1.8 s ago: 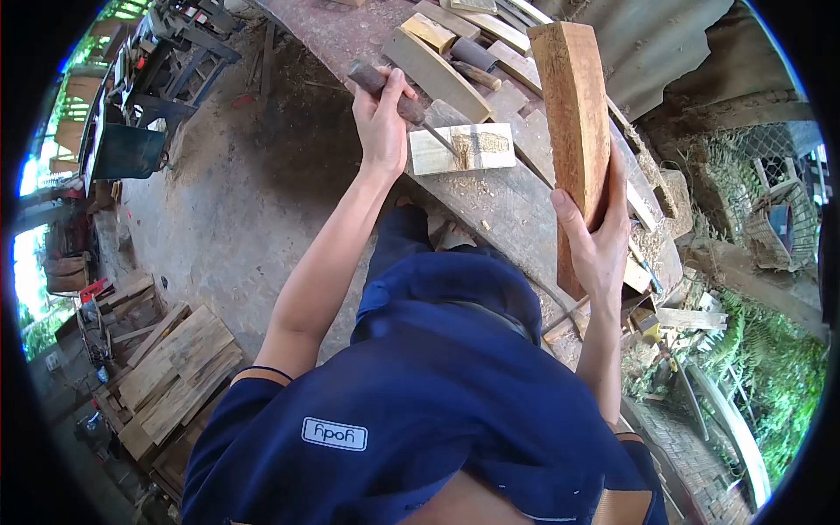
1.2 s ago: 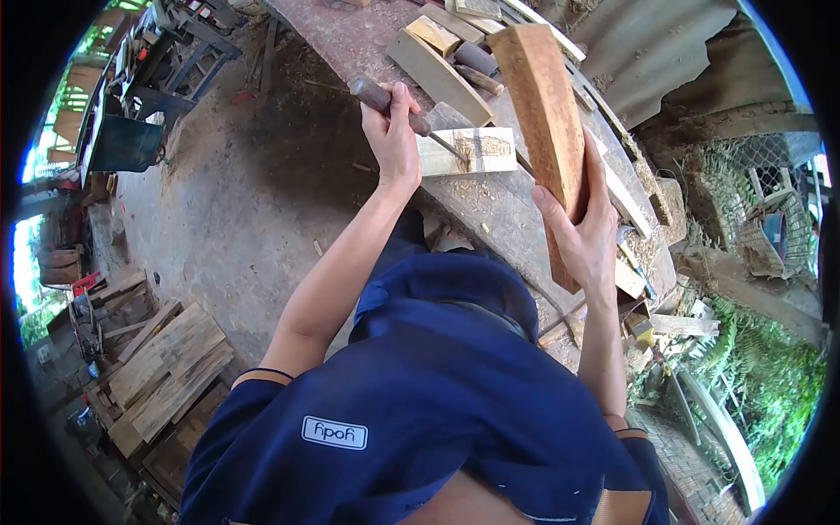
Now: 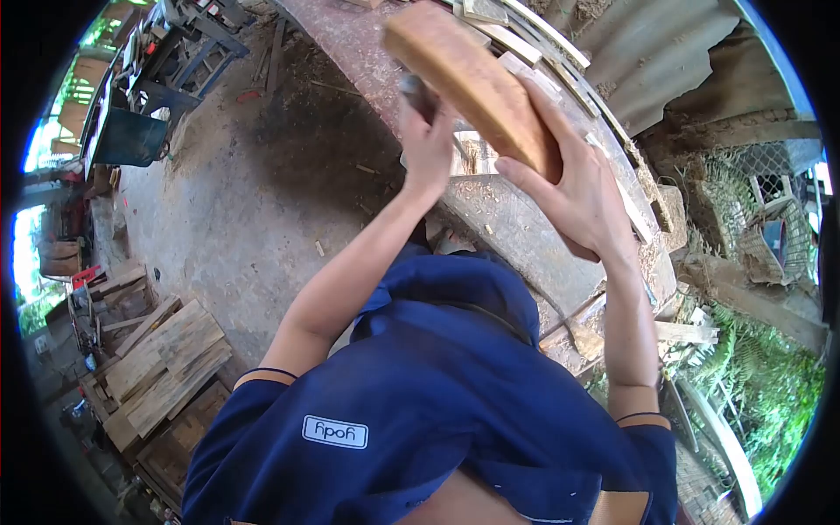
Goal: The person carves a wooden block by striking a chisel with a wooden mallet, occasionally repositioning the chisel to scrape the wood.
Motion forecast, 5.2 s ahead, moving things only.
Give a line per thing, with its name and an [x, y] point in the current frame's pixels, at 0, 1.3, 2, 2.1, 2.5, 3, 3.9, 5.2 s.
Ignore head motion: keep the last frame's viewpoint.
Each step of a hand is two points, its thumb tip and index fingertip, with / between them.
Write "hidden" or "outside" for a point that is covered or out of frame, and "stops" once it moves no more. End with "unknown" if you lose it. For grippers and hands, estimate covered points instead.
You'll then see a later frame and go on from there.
wood-handled metal chisel: [425, 105] [458, 124] [385, 126] [324, 82] [387, 164] [434, 137] [453, 108] [461, 130]
long brown wooden mallet block: [492, 112] [477, 95] [541, 167] [552, 178] [571, 192] [573, 184] [576, 184] [470, 96]
pale carved wooden block: [469, 155] [469, 155] [469, 155] [469, 155] [477, 152] [486, 147] [469, 154] [469, 154]
left hand: [447, 105]/[430, 86] [494, 105]/[488, 112] [336, 83]/[344, 102] [352, 60]/[357, 72] [444, 185]/[441, 134] [458, 169]/[440, 150] [461, 64]/[459, 71] [489, 117]/[493, 105]
right hand: [507, 167]/[528, 83] [503, 168]/[530, 64] [531, 199]/[567, 152] [539, 209]/[573, 170] [556, 217]/[596, 190] [558, 211]/[598, 181] [558, 212]/[599, 182] [503, 163]/[517, 67]

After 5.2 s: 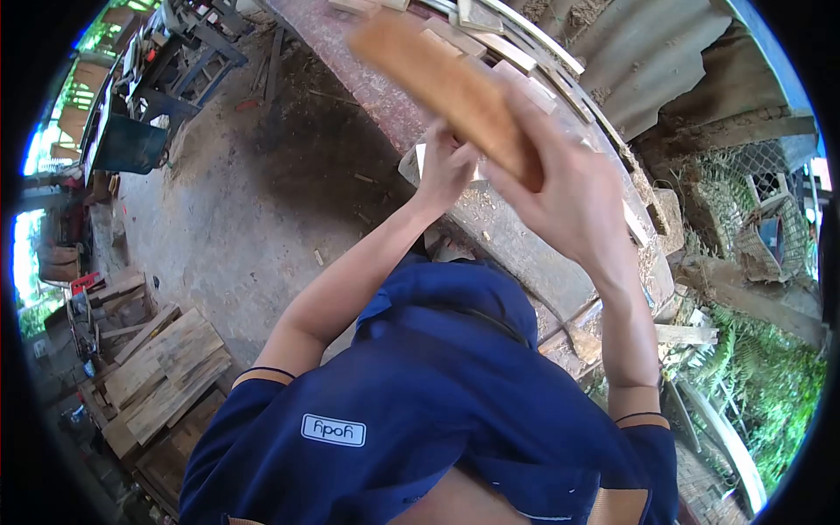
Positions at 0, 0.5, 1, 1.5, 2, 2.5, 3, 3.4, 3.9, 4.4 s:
wood-handled metal chisel: [458, 138] [393, 147] [424, 145] [459, 156] [418, 141] [405, 146] [418, 141] [432, 153] [418, 143] [406, 149]
long brown wooden mallet block: [466, 105] [514, 155] [526, 149] [472, 119] [512, 140] [527, 168] [530, 154] [452, 133] [498, 134] [530, 162]
left hand: [485, 125]/[489, 113] [353, 110]/[358, 133] [423, 104]/[426, 137] [496, 150]/[491, 150] [415, 100]/[413, 124] [387, 100]/[385, 127] [457, 126]/[440, 154] [473, 134]/[475, 121] [429, 111]/[431, 133] [379, 104]/[380, 138]
right hand: [499, 169]/[511, 76] [507, 201]/[547, 139] [519, 199]/[562, 133] [514, 188]/[522, 89] [511, 189]/[552, 119] [522, 215]/[566, 157] [524, 203]/[566, 140] [494, 204]/[497, 112] [502, 193]/[538, 113] [521, 212]/[562, 148]

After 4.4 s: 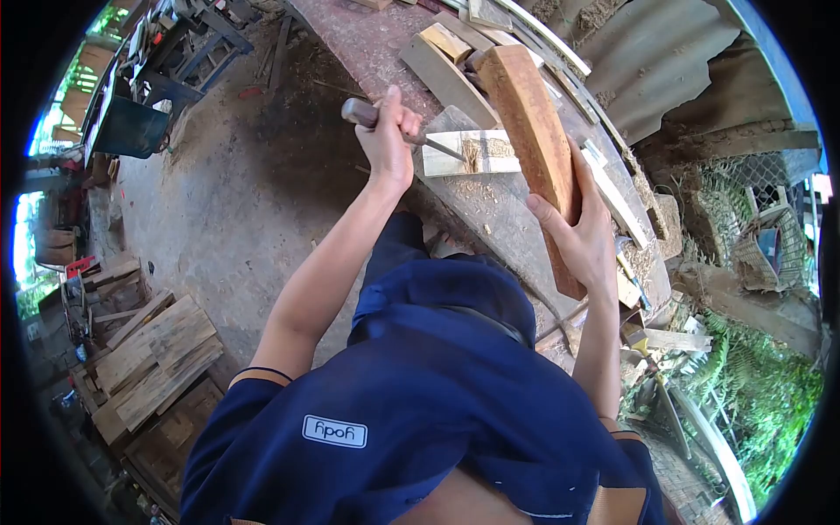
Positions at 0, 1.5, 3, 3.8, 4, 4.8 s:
wood-handled metal chisel: [413, 135] [407, 137] hidden [420, 117] [467, 106] [520, 97]
long brown wooden mallet block: [538, 152] [510, 143] [445, 98] [534, 174] [543, 164] [568, 165]
left hand: [389, 89]/[388, 122] [378, 94]/[381, 117] [463, 139]/[466, 131] [392, 54]/[401, 73] [459, 48]/[466, 68] [553, 98]/[534, 116]
right hand: [528, 201]/[570, 141] [510, 194]/[548, 128] [487, 199]/[503, 87] [528, 209]/[563, 161] [535, 204]/[573, 156] [556, 202]/[593, 161]

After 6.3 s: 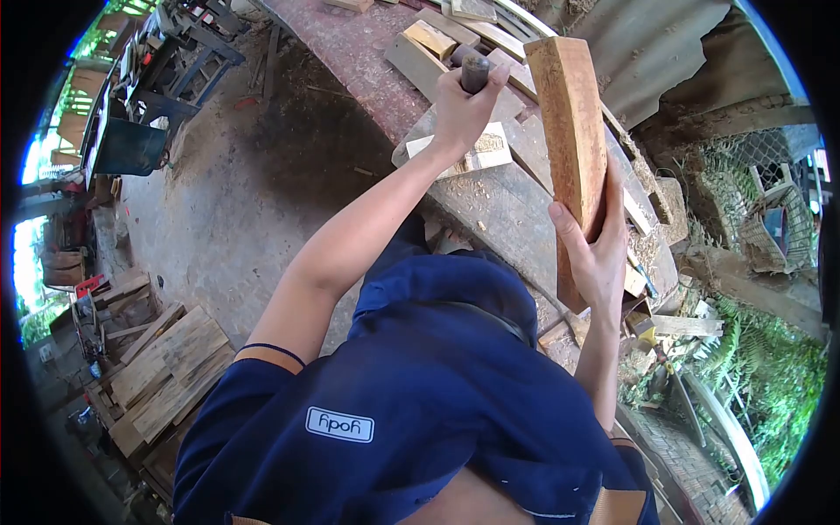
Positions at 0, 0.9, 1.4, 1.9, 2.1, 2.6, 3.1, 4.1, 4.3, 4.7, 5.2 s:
wood-handled metal chisel: [472, 81] [503, 105] [468, 77] [521, 135] [524, 134] [430, 65] [486, 101] [423, 58] [438, 63] [499, 111] [439, 67]
long brown wooden mallet block: [575, 155] [565, 132] [578, 149] [556, 128] [608, 102] [556, 153] [590, 108] [539, 152] [535, 149] [546, 100] [520, 118]
left hand: [501, 71]/[490, 101] [534, 105]/[527, 111] [499, 66]/[491, 96] [546, 148]/[545, 140] [545, 136]/[540, 129] [457, 45]/[450, 72] [518, 91]/[505, 110] [446, 39]/[440, 66] [465, 47]/[456, 72] [533, 106]/[518, 117] [467, 56]/[463, 80]
right hand: [554, 206]/[608, 151] [558, 187]/[606, 128] [558, 197]/[611, 145] [553, 193]/[598, 128] [569, 185]/[628, 124] [545, 207]/[596, 146] [556, 191]/[623, 129] [532, 206]/[579, 141] [531, 203]/[577, 140] [537, 159]/[585, 89] [520, 178]/[559, 103]

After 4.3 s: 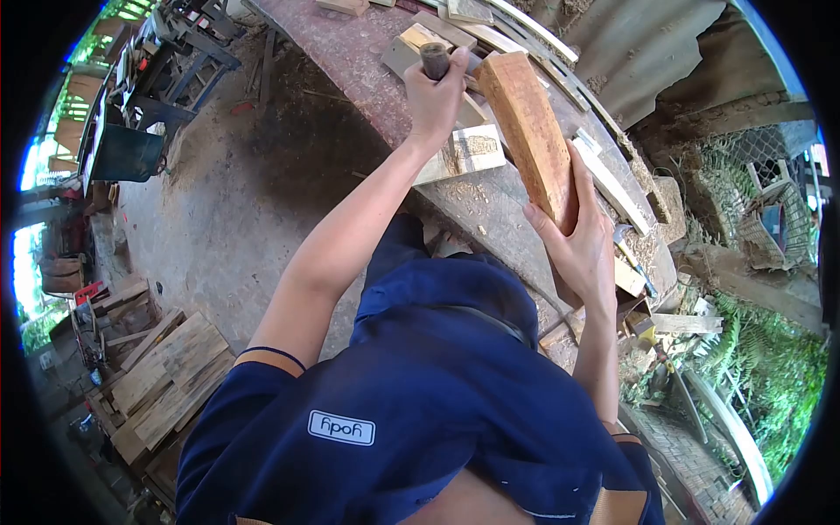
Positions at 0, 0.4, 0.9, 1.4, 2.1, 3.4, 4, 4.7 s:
wood-handled metal chisel: [437, 68] [499, 117] [439, 72] [402, 106] [415, 107] [454, 114] [402, 119] [414, 114]
long brown wooden mallet block: [535, 155] [547, 108] [521, 125] [532, 158] [534, 160] [462, 75] [491, 123] [533, 144]
left hand: [464, 52]/[456, 78] [533, 112]/[518, 123] [466, 61]/[462, 86] [359, 64]/[365, 70] [399, 52]/[395, 60] [477, 103]/[456, 82] [378, 77]/[362, 81] [409, 68]/[399, 78]
right hand: [532, 209]/[577, 145] [539, 167]/[586, 95] [521, 185]/[560, 109] [524, 202]/[566, 145] [528, 206]/[568, 149] [485, 134]/[515, 42] [491, 168]/[529, 100] [520, 183]/[564, 135]

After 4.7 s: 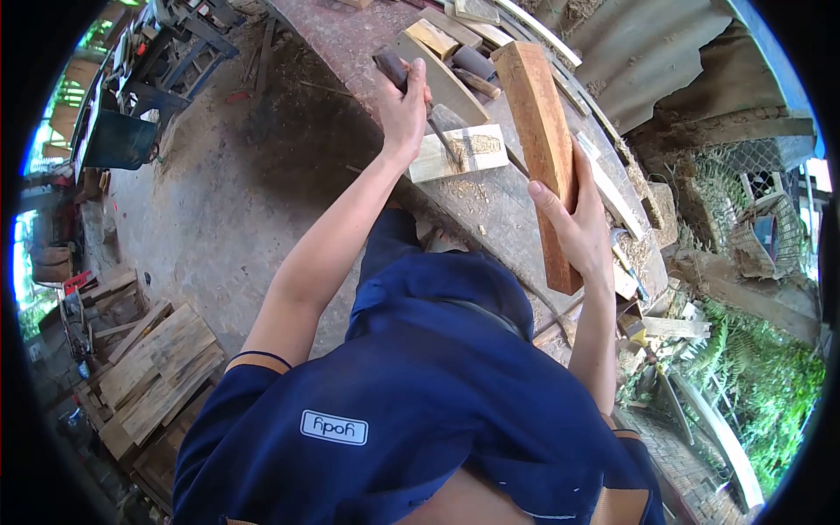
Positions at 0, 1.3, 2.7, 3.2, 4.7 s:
wood-handled metal chisel: [424, 110] [469, 120] [474, 72] [533, 132] [502, 112]
long brown wooden mallet block: [543, 147] [493, 91] [560, 144] [597, 108] [599, 117]
left hand: [422, 63]/[411, 72] [496, 108]/[482, 91] [496, 64]/[490, 72] [548, 141]/[538, 134] [541, 112]/[512, 126]
right hand: [531, 185]/[573, 140] [505, 153]/[528, 63] [547, 188]/[592, 136] [581, 160]/[634, 89] [573, 178]/[625, 116]

